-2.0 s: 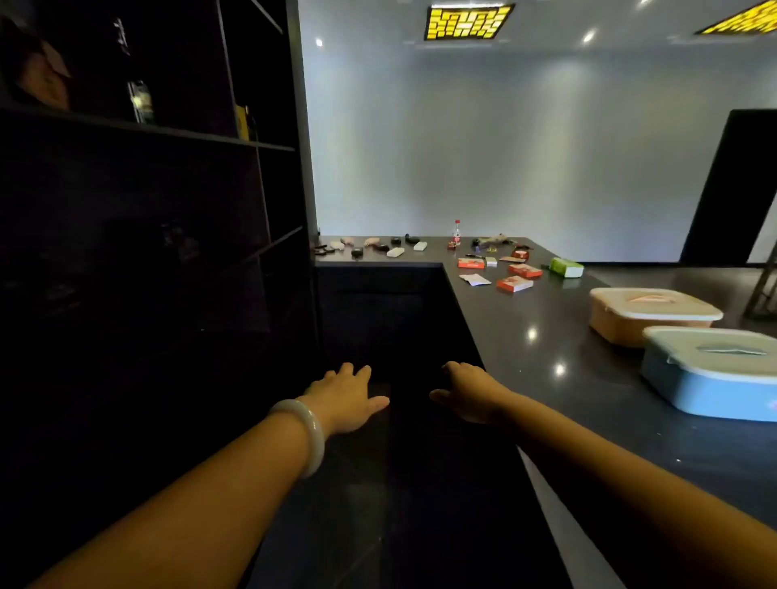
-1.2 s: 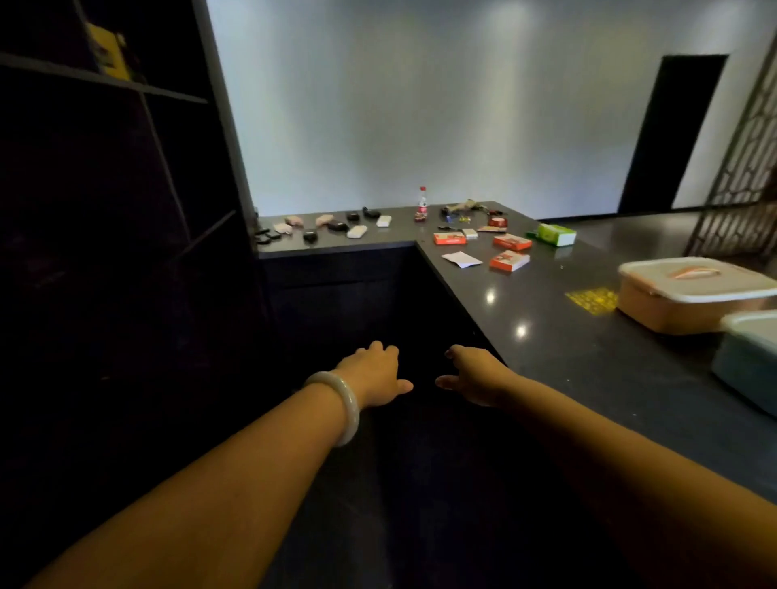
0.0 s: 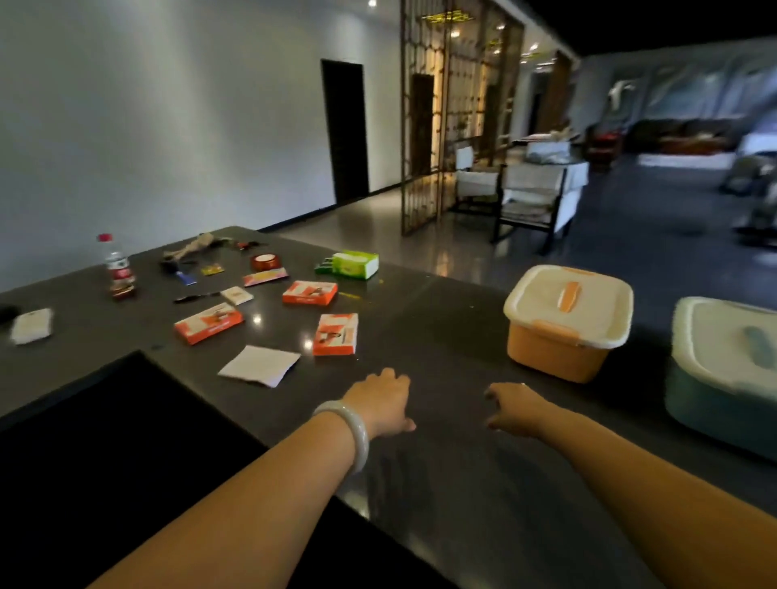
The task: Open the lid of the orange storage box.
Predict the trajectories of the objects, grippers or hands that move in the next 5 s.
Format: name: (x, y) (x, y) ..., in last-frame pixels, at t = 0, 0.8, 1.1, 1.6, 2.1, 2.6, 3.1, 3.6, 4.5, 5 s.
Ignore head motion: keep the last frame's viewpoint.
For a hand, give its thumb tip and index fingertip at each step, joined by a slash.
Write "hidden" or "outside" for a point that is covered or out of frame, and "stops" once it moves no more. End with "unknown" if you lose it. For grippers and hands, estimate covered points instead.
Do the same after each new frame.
orange storage box: (561, 341) (561, 341) (558, 350) (524, 364) (429, 399) (398, 421) (390, 399) stops
cream lid with orange handle: (569, 302) (569, 302) (568, 307) (535, 320) (439, 354) (409, 373) stops
left hand: (414, 423)/(404, 382) (508, 316)/(500, 300) (529, 293)/(517, 289) (488, 306)/(480, 296) (390, 337)/(387, 321) (358, 355)/(361, 337) (367, 373)/(379, 346) (369, 374)/(381, 347) (395, 340)/(402, 316) (405, 346)/(411, 321)
right hand: (481, 425)/(485, 395) (600, 319)/(625, 312) (607, 311)/(630, 312) (589, 328)/(604, 320) (492, 367)/(512, 354) (459, 393)/(486, 382) (355, 427)/(362, 414) (360, 431)/(361, 416) (410, 365)/(426, 344) (449, 329)/(450, 328)

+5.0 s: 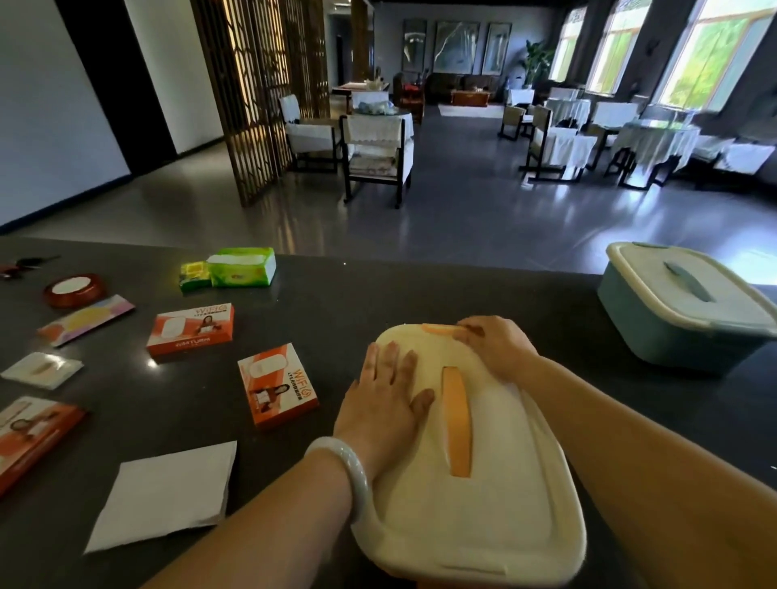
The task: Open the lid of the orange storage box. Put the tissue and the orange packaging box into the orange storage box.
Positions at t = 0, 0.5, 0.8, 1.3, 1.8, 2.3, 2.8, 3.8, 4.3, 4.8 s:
orange storage box: (461, 480) (461, 480) (461, 480) (461, 480) (461, 480) (461, 480) (461, 480) (452, 450) stops
cream lid with orange handle: (459, 434) (459, 434) (459, 434) (456, 433) (586, 396) (688, 487) (669, 495) (560, 428) stops
left hand: (432, 391)/(414, 348) (433, 390)/(414, 345) (432, 390)/(414, 346) (407, 417)/(368, 367) (532, 376)/(473, 321) (646, 477)/(582, 414) (628, 485)/(574, 431) (379, 422)/(353, 393) (376, 425)/(351, 394) (239, 446)/(238, 431)
right hand: (455, 341)/(451, 338) (455, 334)/(454, 330) (493, 377)/(519, 340) (525, 441)/(550, 409) (655, 406)/(674, 373) (747, 497)/(761, 470) (725, 501)/(747, 468) (524, 438)/(544, 398) (515, 423)/(534, 388) (322, 345)/(331, 314)

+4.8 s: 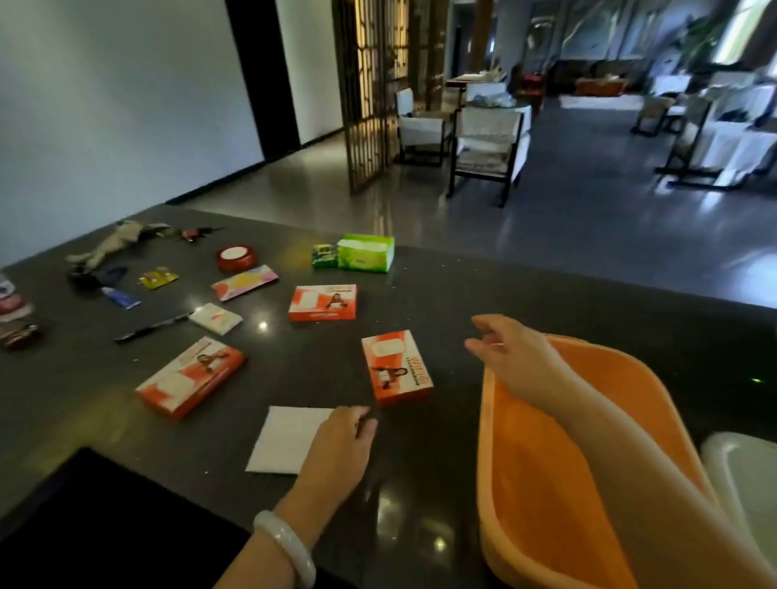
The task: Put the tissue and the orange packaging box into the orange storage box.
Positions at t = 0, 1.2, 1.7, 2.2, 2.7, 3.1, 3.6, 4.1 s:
white folded tissue: (295, 440) (319, 449) (321, 421) (428, 386) (596, 443) (570, 426) (566, 428) (569, 435)
orange WiFi packaging box: (396, 366) (383, 375) (384, 350) (517, 306) (640, 323) (591, 324) (591, 330) (588, 332)
left hand: (372, 416)/(369, 402) (283, 429)/(284, 405) (285, 384)/(288, 375) (380, 354)/(390, 335) (562, 429)/(577, 383) (535, 385)/(541, 380) (525, 396)/(527, 386) (551, 414)/(509, 374)
right hand: (465, 339)/(472, 310) (362, 405)/(427, 373) (368, 388)/(428, 346) (497, 346)/(579, 293) (629, 365)/(706, 307) (589, 367)/(647, 305) (586, 373)/(643, 312) (586, 377)/(641, 312)

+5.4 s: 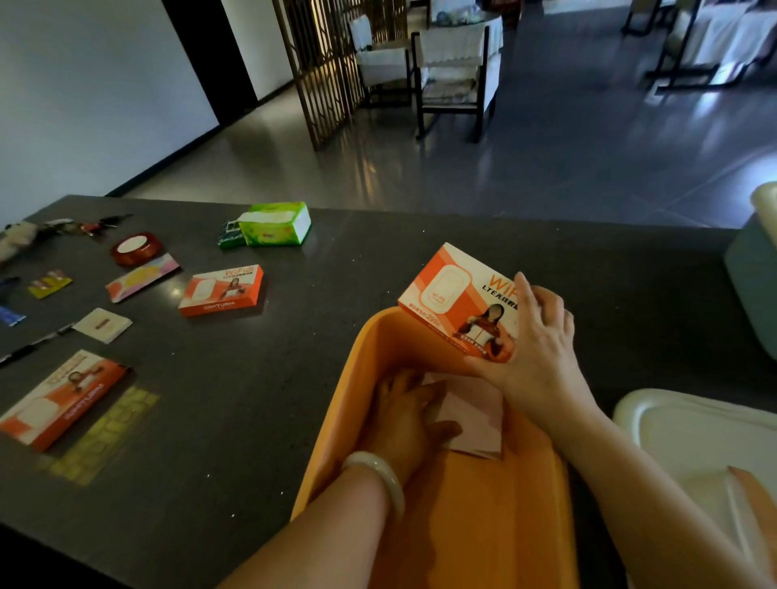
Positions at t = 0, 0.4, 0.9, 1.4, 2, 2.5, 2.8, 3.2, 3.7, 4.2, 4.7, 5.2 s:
white folded tissue: (459, 414) (444, 424) (444, 424) hidden hidden hidden hidden hidden hidden hidden hidden hidden
orange WiFi packaging box: (464, 305) (465, 308) (422, 383) (403, 396) (417, 407) (420, 406) (419, 407) (419, 411) (428, 452) stops
orange WiFi packaging box: (63, 398) (63, 398) (63, 398) (63, 398) (63, 398) (63, 398) (63, 398) (63, 398) (63, 398) (63, 398) (57, 384) (121, 347)
left hand: (458, 421)/(443, 376) (403, 375)/(409, 337) (354, 349)/(364, 341) (354, 353)/(356, 336) (353, 352)/(354, 335) (354, 354)/(352, 335) (355, 352)/(354, 336) (353, 352)/(351, 336) (302, 363)/(312, 355) (166, 364)/(167, 346) (99, 395)/(68, 358) (150, 362)/(137, 323)
right hand: (460, 355)/(521, 269) (463, 353)/(523, 268) (451, 431)/(484, 321) (440, 438)/(458, 341) (453, 450)/(462, 355) (454, 445)/(463, 358) (457, 448)/(461, 357) (451, 448)/(463, 353) (388, 344)/(391, 303) (234, 341)/(237, 310) (175, 340)/(177, 315) (210, 316)/(212, 265)

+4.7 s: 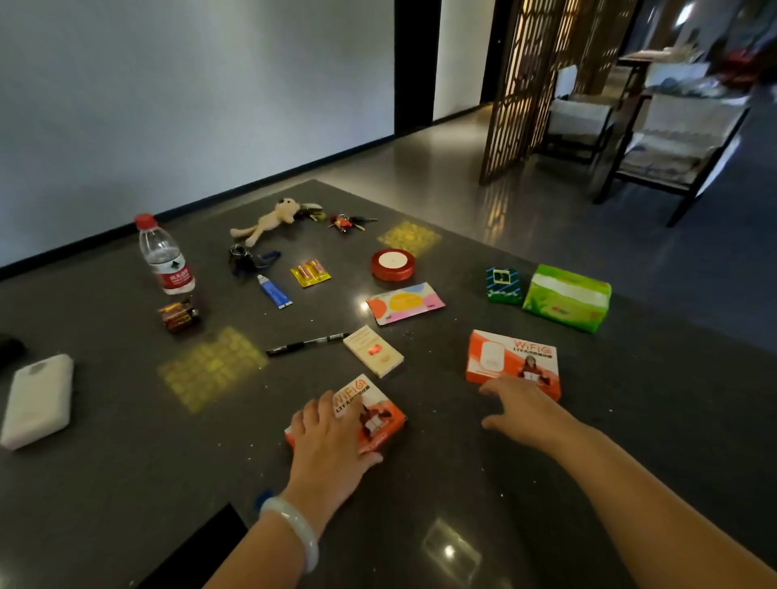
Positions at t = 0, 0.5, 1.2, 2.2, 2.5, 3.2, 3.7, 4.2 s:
orange WiFi packaging box: (350, 420) (422, 384) (454, 417) hidden outside outside outside outside
orange WiFi packaging box: (514, 363) (510, 362) (587, 411) outside outside outside outside outside
left hand: (384, 451)/(358, 388) (439, 432)/(429, 374) (459, 459)/(457, 395) outside outside outside outside outside
right hand: (480, 422)/(475, 384) (502, 396)/(510, 331) (580, 445)/(598, 368) outside outside outside outside outside

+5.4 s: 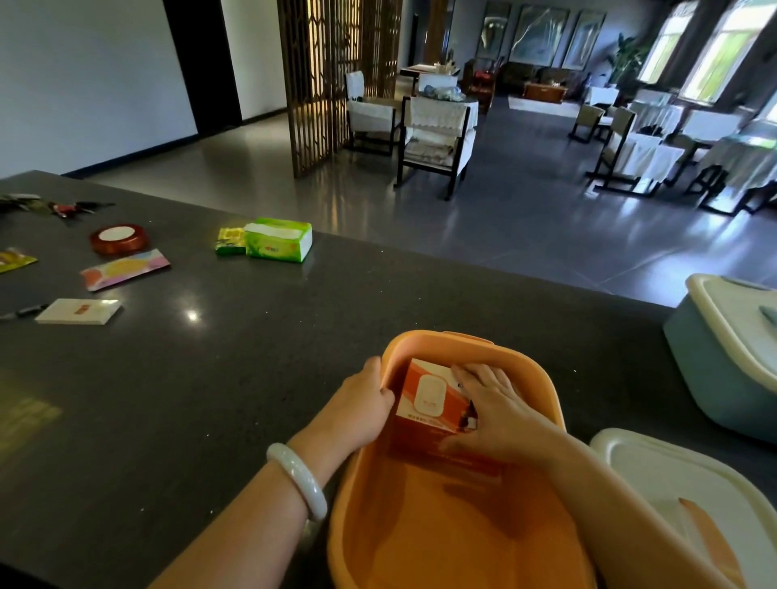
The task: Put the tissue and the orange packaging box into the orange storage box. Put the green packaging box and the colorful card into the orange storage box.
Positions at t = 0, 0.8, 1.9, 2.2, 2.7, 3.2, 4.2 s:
left hand: (393, 383)/(386, 357) (391, 383)/(384, 357) (391, 382)/(383, 359) (391, 382)/(391, 369) (337, 371)/(332, 360) (171, 328)/(184, 292) (224, 309)/(218, 272)
right hand: (438, 436)/(455, 356) (442, 434)/(455, 352) (445, 436)/(456, 352) (442, 399)/(454, 348) (411, 350)/(403, 331) (275, 304)/(263, 285) (264, 254)/(281, 212)

